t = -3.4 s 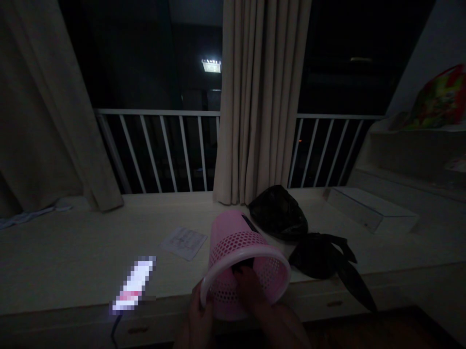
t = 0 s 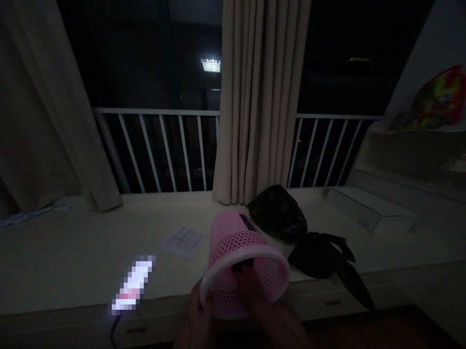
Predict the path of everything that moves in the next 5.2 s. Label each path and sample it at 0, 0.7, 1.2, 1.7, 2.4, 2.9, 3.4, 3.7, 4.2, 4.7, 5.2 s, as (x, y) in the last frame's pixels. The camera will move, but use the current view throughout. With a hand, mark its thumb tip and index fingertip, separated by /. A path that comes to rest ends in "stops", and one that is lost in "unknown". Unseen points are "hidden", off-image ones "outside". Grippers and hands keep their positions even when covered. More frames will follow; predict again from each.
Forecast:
right hand: (236, 281)/(236, 274) (236, 280)/(235, 274) (261, 299)/(254, 291) (264, 298)/(254, 291) (259, 293)/(252, 282) (262, 289)/(252, 287) (262, 297)/(254, 291) (263, 297)/(254, 286) (263, 297)/(252, 294) (261, 299)/(251, 301) (262, 298)/(255, 293)

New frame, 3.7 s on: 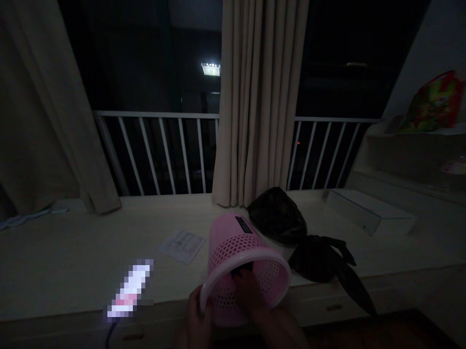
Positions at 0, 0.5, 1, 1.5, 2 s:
right hand: (263, 302)/(254, 290) (262, 301)/(252, 298) (261, 303)/(251, 305) (262, 303)/(255, 297) (255, 313)/(252, 290)

